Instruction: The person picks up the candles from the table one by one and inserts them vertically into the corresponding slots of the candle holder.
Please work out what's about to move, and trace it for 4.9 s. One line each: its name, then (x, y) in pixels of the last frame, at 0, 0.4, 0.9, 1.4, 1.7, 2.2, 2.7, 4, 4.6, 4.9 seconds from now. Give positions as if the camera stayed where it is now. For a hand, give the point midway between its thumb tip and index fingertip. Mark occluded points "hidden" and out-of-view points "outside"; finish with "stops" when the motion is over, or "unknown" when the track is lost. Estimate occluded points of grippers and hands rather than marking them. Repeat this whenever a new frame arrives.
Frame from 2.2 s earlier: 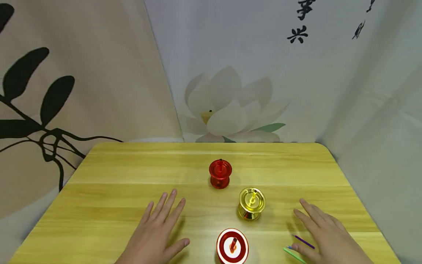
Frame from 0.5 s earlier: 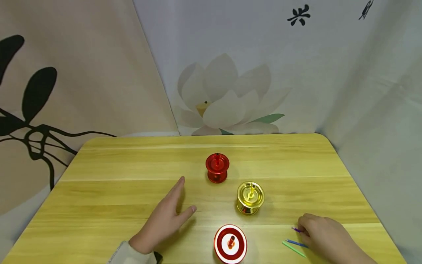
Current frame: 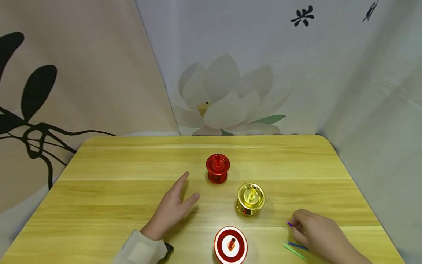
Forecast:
purple candle: (291, 225) (286, 216) (277, 204) (269, 192) (263, 180) (252, 169) (240, 166) (222, 151) (221, 152) (218, 154)
left hand: (189, 182) (196, 178) (207, 170) (213, 162) stops
right hand: (287, 227) (282, 220) (272, 207) (265, 194) (262, 182) (250, 172) (238, 167) (220, 150) (217, 151) (216, 152)

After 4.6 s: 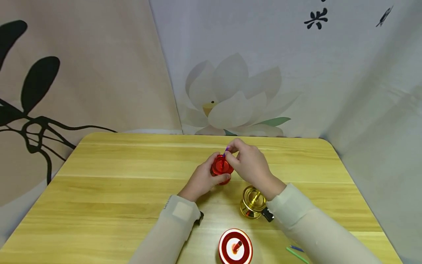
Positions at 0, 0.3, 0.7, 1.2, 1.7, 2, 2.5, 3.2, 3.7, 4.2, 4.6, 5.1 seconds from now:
blue candle: (298, 249) (298, 249) (298, 249) (298, 249) (298, 249) (298, 249) (298, 249) (298, 249) (296, 244) (290, 229) (286, 216) (282, 206)
left hand: (221, 163) (221, 163) (220, 162) (216, 162) (211, 169) (211, 176) (220, 189) (236, 196) (247, 197) (251, 196) stops
right hand: (224, 152) (222, 153) (230, 159) (241, 167) (260, 178) (267, 190) (278, 212) (296, 247) (296, 246) (288, 233) (281, 218) (277, 209)

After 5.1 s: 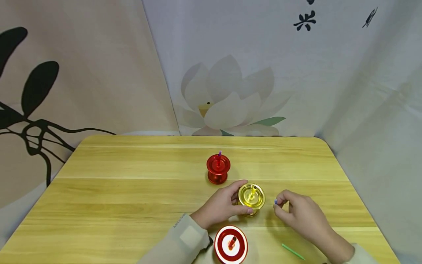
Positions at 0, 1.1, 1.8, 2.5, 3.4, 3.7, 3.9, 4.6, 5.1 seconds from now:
blue candle: (276, 203) (264, 192) (260, 184) (259, 181) (257, 186) stops
left hand: (247, 195) (247, 195) (248, 195) (249, 196) (247, 194) (242, 192) (240, 192) (229, 201) (225, 216)
right hand: (271, 207) (260, 195) (257, 186) (256, 182) (257, 188) (259, 190) (260, 192) (263, 205) (267, 218)

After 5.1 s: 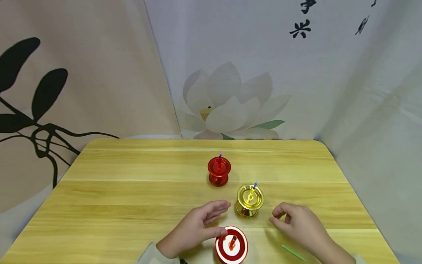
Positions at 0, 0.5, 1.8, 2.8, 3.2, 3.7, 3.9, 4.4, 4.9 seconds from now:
green candle: (293, 252) (293, 252) (278, 242) (256, 232) (250, 228) (246, 230) (243, 231) (239, 229) (237, 232)
left hand: (225, 216) (227, 232) (231, 243) stops
right hand: (267, 219) (276, 240) (278, 247) (253, 236) (248, 234) (244, 233) (242, 233) (235, 229) (234, 231)

